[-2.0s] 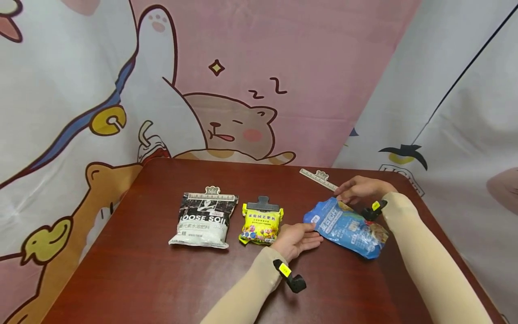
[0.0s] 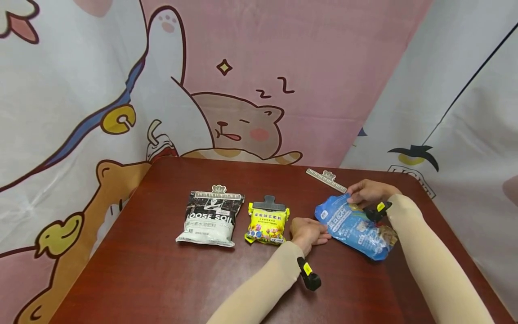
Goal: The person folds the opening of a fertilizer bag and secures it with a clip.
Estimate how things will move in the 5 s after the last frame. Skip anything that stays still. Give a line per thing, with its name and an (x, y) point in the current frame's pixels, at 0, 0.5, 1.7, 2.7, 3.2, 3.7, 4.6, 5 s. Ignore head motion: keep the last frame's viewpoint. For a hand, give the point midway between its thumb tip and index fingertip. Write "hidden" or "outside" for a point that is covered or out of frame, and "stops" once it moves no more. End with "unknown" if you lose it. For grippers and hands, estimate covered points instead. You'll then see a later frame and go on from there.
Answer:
blue fertilizer bag: (356, 227) (353, 226) (347, 220) (342, 213) stops
left hand: (332, 228) (328, 222) (326, 198) (325, 194) (326, 202) stops
right hand: (355, 203) (356, 200) (371, 192) (381, 199) (380, 206) (379, 203) (377, 200) (373, 202)

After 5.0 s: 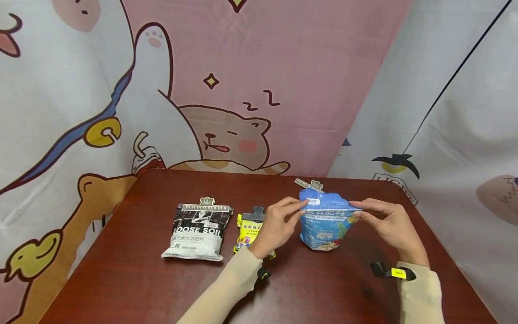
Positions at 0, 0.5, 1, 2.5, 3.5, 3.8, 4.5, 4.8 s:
left hand: (313, 208) (312, 213) (316, 212) (336, 215) (332, 215) (331, 214) (327, 214) (325, 214)
right hand: (359, 209) (359, 214) (356, 213) (342, 215) (346, 215) stops

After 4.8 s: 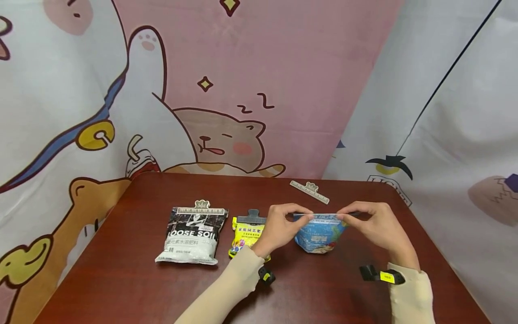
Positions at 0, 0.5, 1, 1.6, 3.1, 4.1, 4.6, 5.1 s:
left hand: (319, 216) (316, 215) (311, 215) (307, 215) stops
right hand: (344, 216) (348, 215) (353, 216) (356, 215) (346, 197) (327, 188) (319, 188) (317, 190)

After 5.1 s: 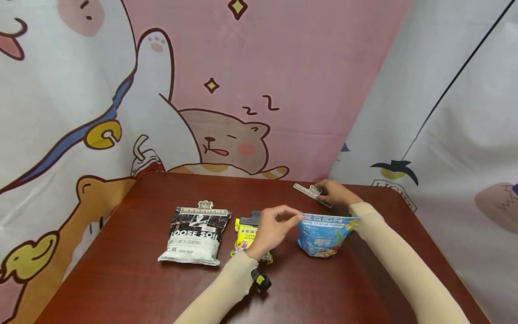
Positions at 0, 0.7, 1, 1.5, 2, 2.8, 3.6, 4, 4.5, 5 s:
white piano-key clip: (313, 194) (316, 198) (317, 198) (322, 200) (326, 198) (338, 198) (340, 198) (336, 201) (334, 209) (333, 212)
right hand: (321, 193) (322, 193) (322, 193) (329, 195) (337, 192) (350, 193) (352, 193) (351, 196) (346, 203) (346, 207)

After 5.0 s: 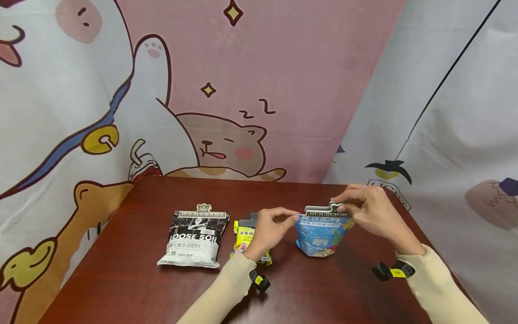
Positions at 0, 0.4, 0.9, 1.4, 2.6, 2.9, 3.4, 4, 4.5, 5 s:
white piano-key clip: (329, 212) (327, 215) (323, 217) (319, 217) (319, 216) (321, 215) (325, 216) (325, 215) (323, 213) (321, 204)
left hand: (304, 217) (305, 217) (303, 217) (302, 217) (303, 219) (306, 219) (305, 218) (304, 218) (302, 214) (300, 205)
right hand: (342, 206) (340, 210) (335, 212) (331, 212) (328, 213) (327, 213) (339, 214) (357, 222) (354, 218) (350, 209)

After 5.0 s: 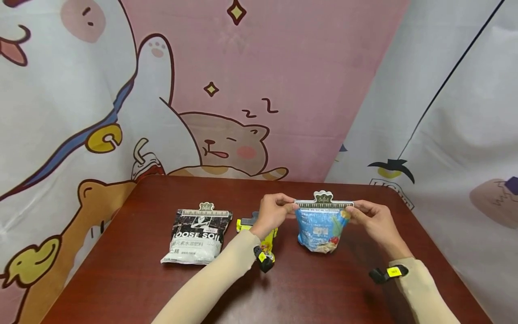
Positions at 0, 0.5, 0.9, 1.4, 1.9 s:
blue fertilizer bag: (321, 228) (322, 226) (320, 231) (317, 240) (315, 242)
white piano-key clip: (324, 202) (323, 197) (320, 201) (315, 213) (313, 217)
left hand: (303, 204) (306, 199) (304, 204) (300, 216) (298, 218)
right hand: (353, 208) (352, 204) (346, 209) (341, 218) (339, 224)

